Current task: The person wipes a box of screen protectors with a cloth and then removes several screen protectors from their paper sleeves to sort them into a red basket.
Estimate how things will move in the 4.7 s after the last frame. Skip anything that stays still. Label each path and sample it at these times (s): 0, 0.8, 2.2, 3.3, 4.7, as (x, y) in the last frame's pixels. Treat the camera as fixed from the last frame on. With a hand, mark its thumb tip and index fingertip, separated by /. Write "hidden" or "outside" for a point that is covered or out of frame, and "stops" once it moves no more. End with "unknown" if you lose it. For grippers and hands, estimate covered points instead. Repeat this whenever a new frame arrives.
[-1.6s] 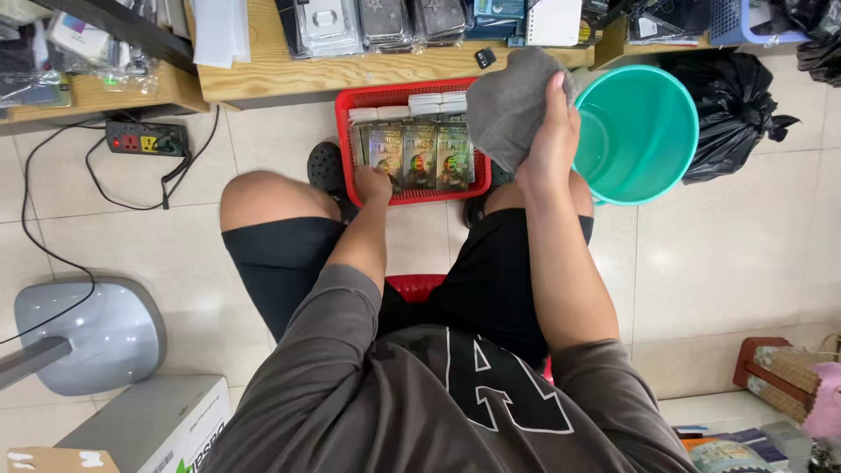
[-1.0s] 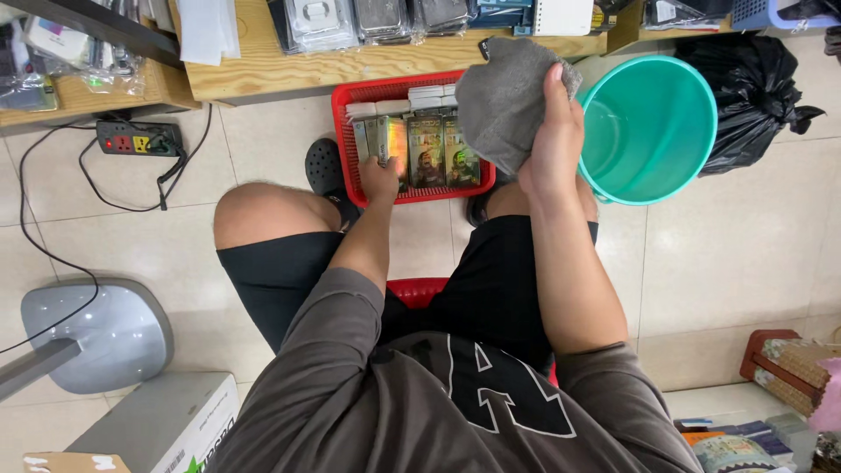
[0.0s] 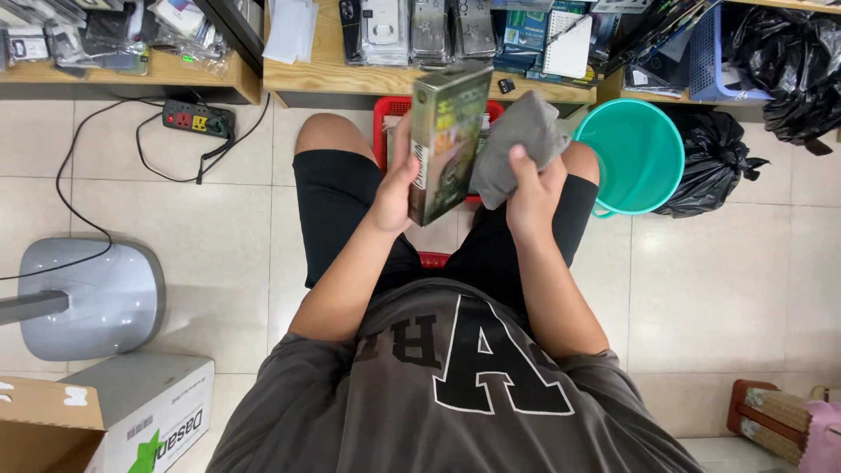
gray cleaning cloth: (516, 145) (426, 183) (418, 189) (432, 196) (423, 191)
holographic screen protector box: (448, 142) (419, 129) (399, 141) (397, 162) (404, 150)
left hand: (411, 156)/(418, 102) (395, 167)/(398, 117) (394, 152)/(380, 113) (358, 140)/(392, 111) (369, 175)/(424, 154)
right hand: (517, 152)/(524, 130) (398, 234)/(426, 176) (407, 230)/(400, 201) (439, 223)/(438, 187) (393, 247)/(402, 193)

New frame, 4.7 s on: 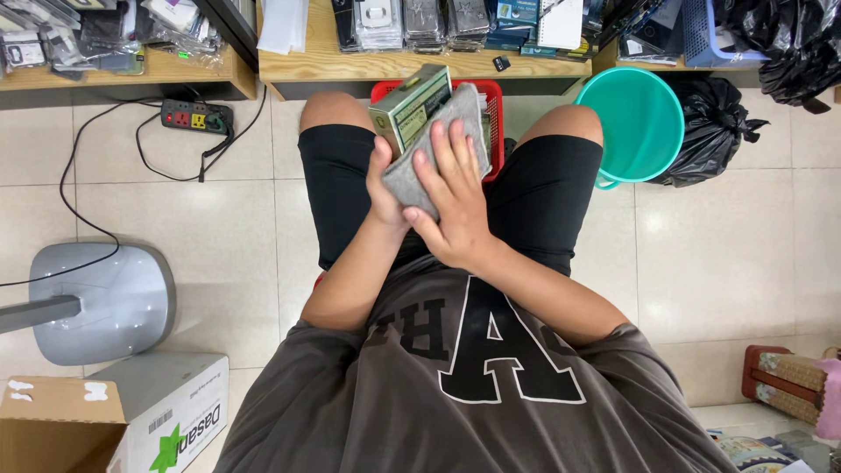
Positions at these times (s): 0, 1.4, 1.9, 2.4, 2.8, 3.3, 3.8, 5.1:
gray cleaning cloth: (436, 151) (455, 145) (494, 177) (445, 135) (446, 211) (451, 137) (472, 166) (465, 194)
holographic screen protector box: (414, 116) (424, 138) (417, 135) (433, 173) (376, 114) (393, 112) (394, 110) (412, 116)
left hand: (380, 142)/(434, 119) (458, 154)/(425, 93) (421, 124)/(377, 76) (424, 124)/(445, 107) (317, 68)/(385, 60) (342, 80)/(407, 85) (344, 86)/(366, 64) (374, 100)/(369, 62)
right hand: (409, 210)/(416, 154) (472, 206)/(457, 166) (542, 161)/(518, 150) (452, 146)/(440, 87) (455, 212)/(443, 176) (442, 187)/(432, 156) (499, 153)/(490, 134) (472, 190)/(468, 157)

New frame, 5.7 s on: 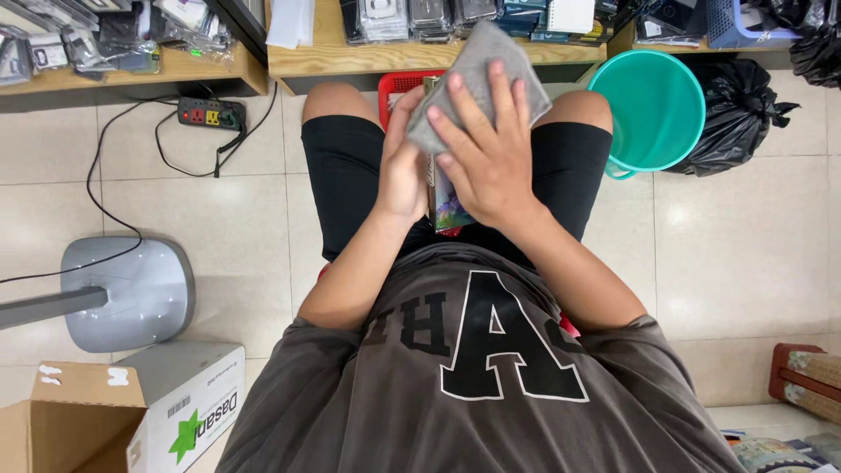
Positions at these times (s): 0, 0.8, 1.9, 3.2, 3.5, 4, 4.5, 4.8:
gray cleaning cloth: (476, 85) (489, 191) (583, 119) (579, 110) stops
holographic screen protector box: (444, 164) (417, 89) (428, 122) (435, 48) (436, 48) (443, 61) stops
left hand: (430, 132)/(425, 95) (383, 65)/(393, 53) (400, 98)/(403, 84) (450, 59)/(412, 12) (455, 69)/(420, 18) (452, 91)/(439, 26) (450, 95)/(430, 24) (456, 101)/(428, 23)
right hand: (440, 156)/(428, 110) (514, 194)/(511, 156) (572, 144)/(575, 125) (440, 63)/(459, 41) (460, 51)/(464, 34) (474, 63)/(466, 39) (481, 48)/(478, 26) (486, 35)/(486, 19)

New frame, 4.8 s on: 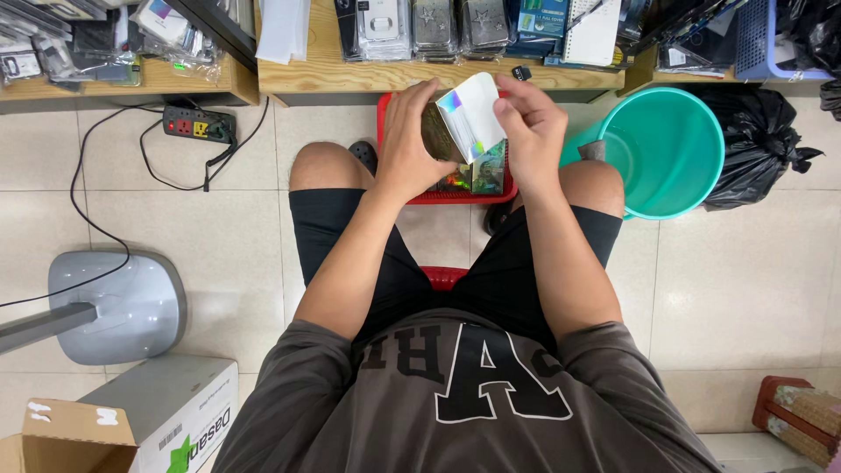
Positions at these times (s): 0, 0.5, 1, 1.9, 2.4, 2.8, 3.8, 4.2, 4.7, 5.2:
holographic screen protector box: (451, 125) (454, 127) (449, 126) (399, 97) (401, 87) (398, 59) (416, 154) (421, 148) stops
stack of white-sleeved screen protectors: hidden (456, 131) (453, 124) (462, 117) (467, 113) (505, 48) (541, 46) (515, 53) (477, 129) (451, 66)
left hand: (461, 158)/(433, 82) (471, 158)/(446, 95) (466, 158)/(438, 85) (437, 99)/(503, 63) (404, 93)/(473, 60) (373, 93)/outside (433, 153)/(385, 140) (410, 117)/(399, 123) (466, 130)/(497, 127) (473, 81)/(462, 52)
right hand: (498, 100)/(499, 79) (498, 102)/(496, 96) (493, 108)/(480, 96) (494, 99)/(475, 81) (458, 114)/(466, 85) (553, 79)/(568, 50) (587, 60)/(595, 41) (559, 63)/(576, 39) (503, 115)/(510, 88) (474, 81)/(488, 63)

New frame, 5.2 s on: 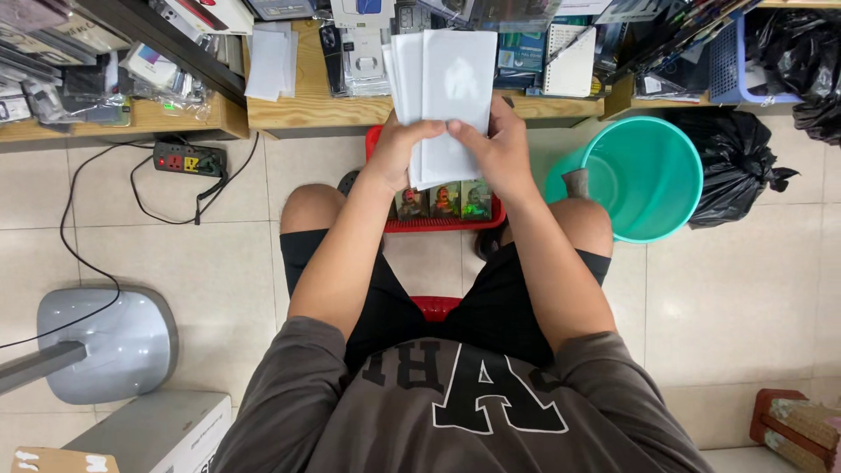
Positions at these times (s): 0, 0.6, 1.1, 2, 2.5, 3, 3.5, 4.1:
stack of white-sleeved screen protectors: (431, 108) (348, 63) (295, 55) (287, 70) (309, 88) (404, 105) (443, 181) (472, 153)
single white paper sleeve: (457, 105) (466, 103) (470, 95) (468, 93) (456, 96) (507, 93) (492, 79) (508, 70)
left hand: (452, 124)/(440, 94) (433, 117)/(419, 90) (413, 112)/(410, 85) (394, 94)/(403, 78) (412, 97)/(410, 78) (415, 98)/(408, 90) (436, 190)/(429, 195) (457, 97)/(461, 102)
right hand: (454, 122)/(467, 104) (455, 116)/(464, 108) (462, 114)/(475, 89) (464, 112)/(472, 90) (447, 113)/(461, 97) (519, 86)/(526, 72) (500, 98)/(502, 85) (516, 82)/(524, 75)

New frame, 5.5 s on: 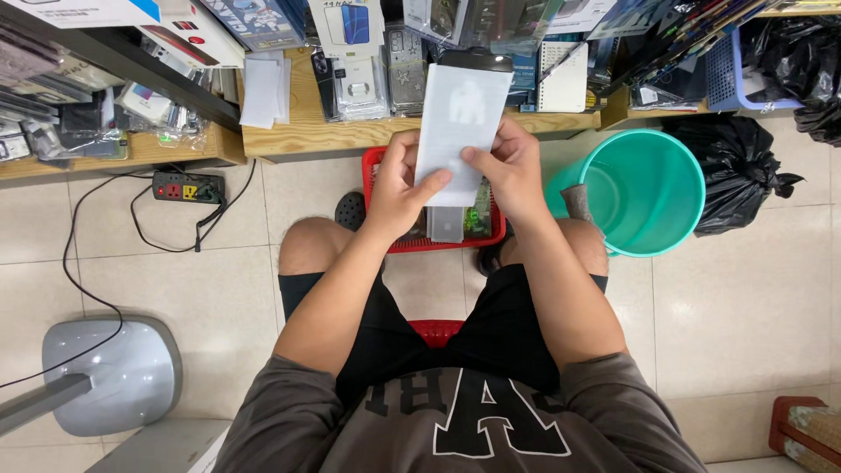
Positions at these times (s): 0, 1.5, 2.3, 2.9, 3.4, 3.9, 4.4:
single white paper sleeve: (460, 135) (475, 217) (470, 223) (431, 245) (417, 232) (412, 227) (368, 208)
black screen protector with gorilla logo: (473, 62) (508, 147) (553, 124) (449, 188) (438, 177) (419, 160) (360, 132)
left hand: (449, 173)/(434, 135) (453, 195)/(509, 203) (455, 191)/(510, 205) (418, 168)/(488, 184) (397, 170)/(463, 160) (378, 153)/(436, 140) (312, 125)/(395, 103)
right hand: (468, 150)/(476, 138) (540, 127)/(500, 103) (654, 65)/(590, 54) (486, 129)/(438, 115) (516, 170)/(476, 103) (460, 191)/(417, 147) (408, 217)/(376, 200)

